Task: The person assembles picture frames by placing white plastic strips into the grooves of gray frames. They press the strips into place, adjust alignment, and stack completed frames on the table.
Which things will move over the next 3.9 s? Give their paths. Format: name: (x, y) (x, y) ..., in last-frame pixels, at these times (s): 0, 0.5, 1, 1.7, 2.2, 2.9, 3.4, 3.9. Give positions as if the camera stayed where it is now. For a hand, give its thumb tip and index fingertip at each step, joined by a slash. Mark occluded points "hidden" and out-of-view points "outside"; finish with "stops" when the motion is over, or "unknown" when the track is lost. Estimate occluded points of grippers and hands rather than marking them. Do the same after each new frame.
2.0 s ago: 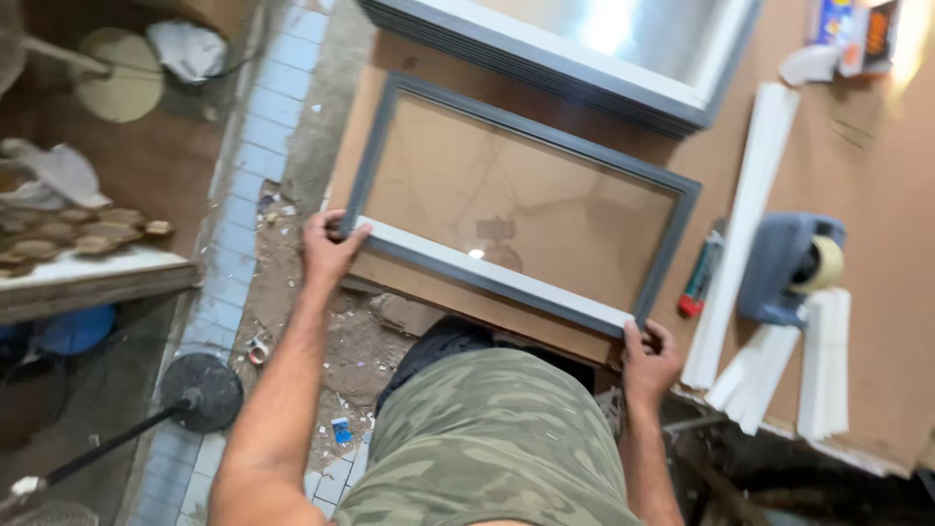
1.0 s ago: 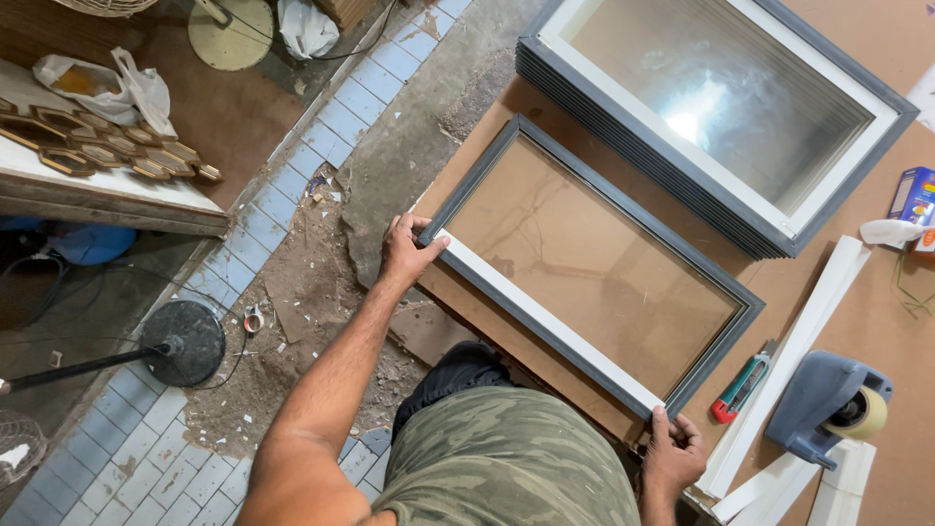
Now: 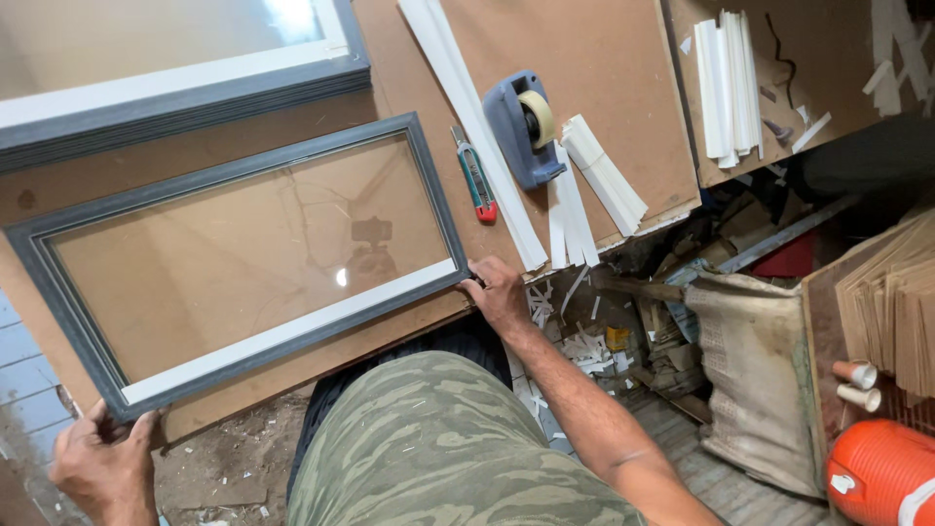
long white plastic strip: hidden hidden (477, 133) (329, 244) (229, 202) (231, 201) (231, 195) (253, 183)
left hand: (152, 410)/(107, 407) (163, 407)/(127, 397) unknown
right hand: (459, 283)/(467, 265) (468, 289)/(479, 269) (535, 259)/(551, 250) (490, 191)/(493, 174) (382, 135)/(407, 130) (377, 128)/(406, 125) (373, 120)/(398, 117) (365, 129)/(389, 125)

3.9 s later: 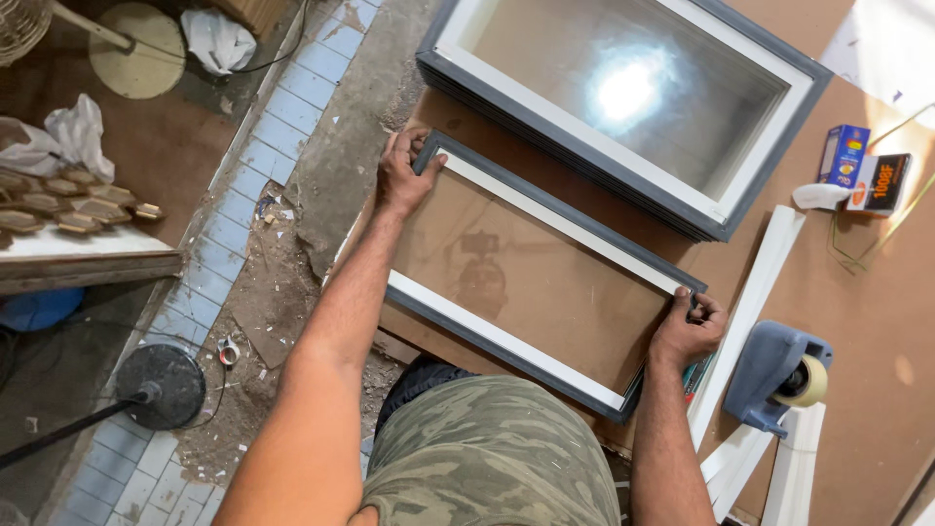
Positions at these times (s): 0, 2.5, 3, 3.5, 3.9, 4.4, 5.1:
long white plastic strip: (560, 225) (539, 221) stops
short white plastic strip: hidden (787, 493) (732, 437) (664, 383) (650, 354) stops
right hand: (683, 277)/(702, 291) outside (709, 489)/(724, 471) (660, 412)/(671, 398) (646, 370)/(657, 362) (653, 375)/(666, 371) (780, 422)/(769, 424)

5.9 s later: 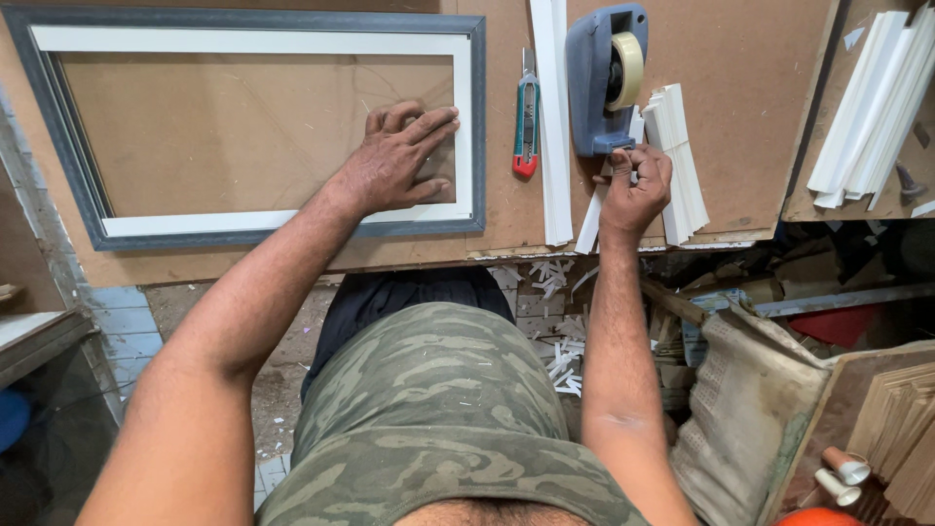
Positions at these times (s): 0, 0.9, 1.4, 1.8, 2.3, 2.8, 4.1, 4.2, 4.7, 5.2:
piece of clear tape: hidden hidden hidden hidden (618, 172) (470, 217) (458, 207) (458, 207) hidden hidden
left hand: (447, 189)/(456, 121) (446, 200)/(452, 119) (446, 203)/(452, 119) (446, 201)/(454, 118) (447, 202)/(454, 120) (441, 202)/(452, 115) (437, 201)/(450, 111) (436, 200)/(449, 112) (457, 180)/(453, 115) (466, 170)/(459, 119)
right hand: (613, 149)/(616, 156) (622, 140)/(616, 148) (621, 150)/(628, 156) (616, 154)/(613, 174) (621, 174)/(624, 183) (470, 221)/(490, 192) (455, 231)/(494, 224) (478, 220)/(516, 216) (624, 118)/(615, 131) (617, 149)/(613, 153)

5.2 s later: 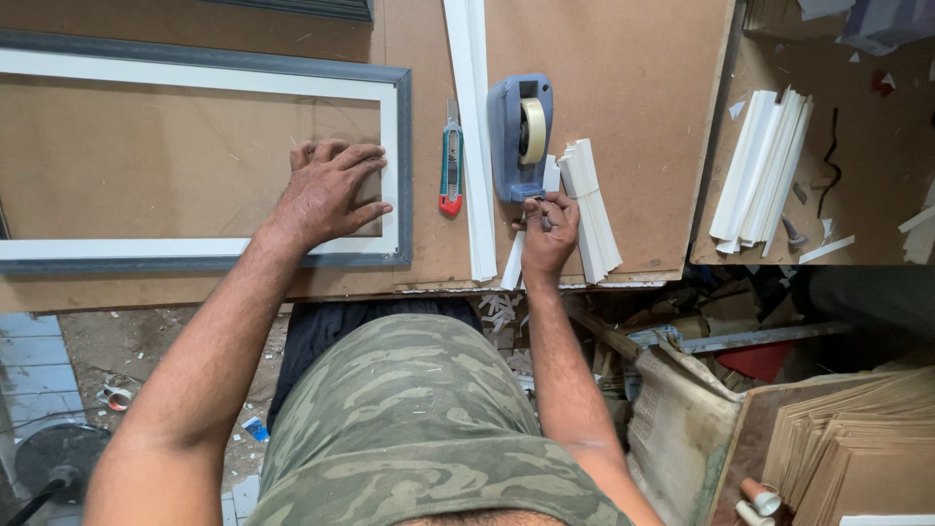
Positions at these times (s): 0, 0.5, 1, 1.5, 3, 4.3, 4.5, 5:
short white plastic strip: hidden hidden hidden hidden hidden (569, 241) (533, 215) (372, 199)
piece of clear tape: hidden (518, 209) (409, 186) (370, 110) (377, 87) hidden hidden hidden
left hand: (387, 212)/(380, 164) (400, 188)/(386, 153) (398, 189)/(394, 178) (361, 115)/(367, 114) (383, 123)/(363, 86) (419, 142)/(396, 68) (493, 208)/(498, 167) (388, 182)/(397, 169)
right hand: (526, 200)/(526, 202) (512, 216)/(518, 218) (391, 219)/(415, 168) (373, 113)/(377, 107) (386, 75)/(419, 4) (563, 261)/(585, 250) (541, 251)/(555, 228) (534, 177)/(543, 176)

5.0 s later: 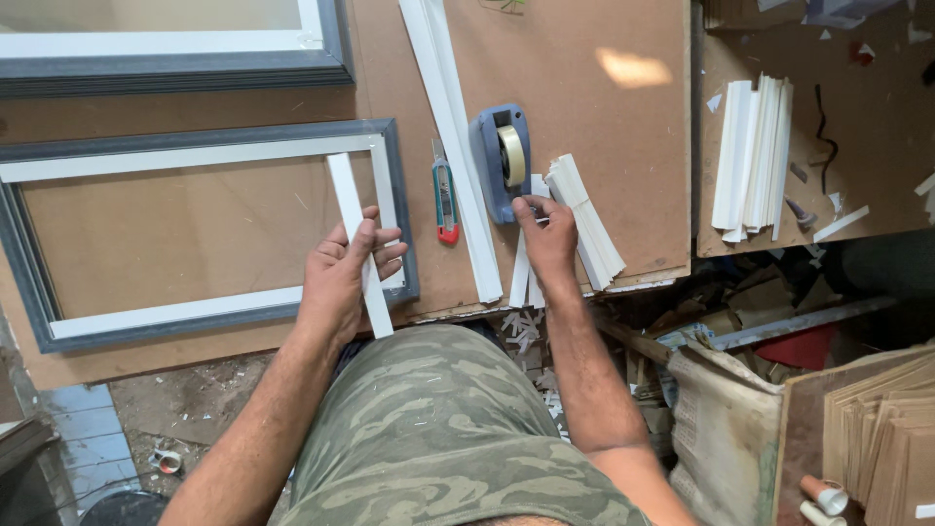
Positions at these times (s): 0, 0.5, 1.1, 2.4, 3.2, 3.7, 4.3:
short white plastic strip: (359, 245) (287, 273) (134, 272) (8, 253) (11, 246) (9, 242) (15, 248)
piece of clear tape: hidden hidden (452, 241) outside (14, 339) (19, 335) outside
left hand: (372, 227)/(381, 213) (259, 251)/(300, 240) (102, 285)/(120, 270) outside (1, 322)/outside outside outside
right hand: (516, 200)/(526, 196) (518, 219)/(515, 225) (444, 244)/(453, 245) outside (11, 351)/(36, 327) (15, 334)/(47, 318) outside/(5, 364)

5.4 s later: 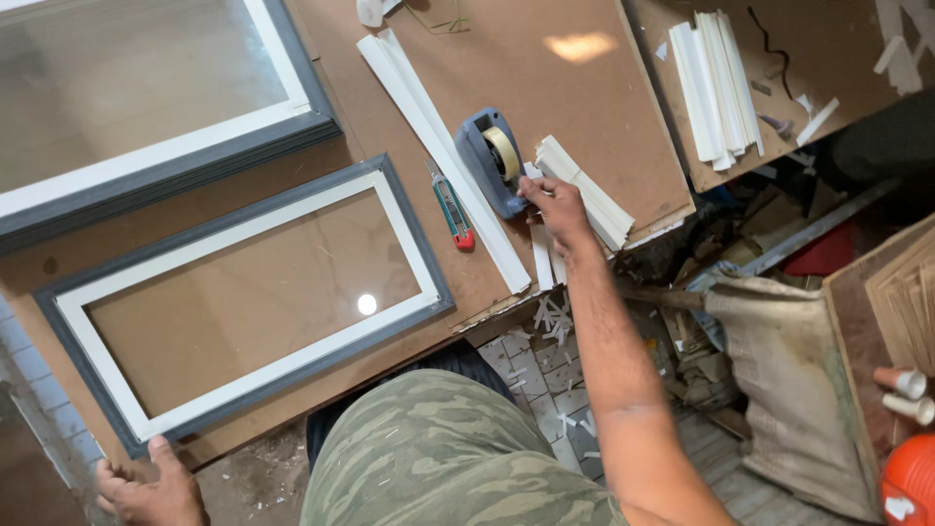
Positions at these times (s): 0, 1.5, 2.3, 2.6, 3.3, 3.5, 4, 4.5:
piece of clear tape: hidden (225, 339) (35, 329) (28, 307) (22, 311) (22, 310) hidden hidden
left hand: (159, 445)/(105, 459) (195, 359)/(174, 332) (42, 341)/(32, 331) (105, 332)/(52, 316) (141, 321)/(86, 311) (142, 320)/(90, 311) (151, 314)/(86, 299) (150, 304)/(42, 281)
right hand: (519, 180)/(517, 189) (241, 350)/(234, 325) (47, 315)/(52, 313) (18, 298)/(18, 295) (38, 301)/(23, 296) (33, 302)/outside (176, 273)/(174, 251) (405, 309)/(419, 292)

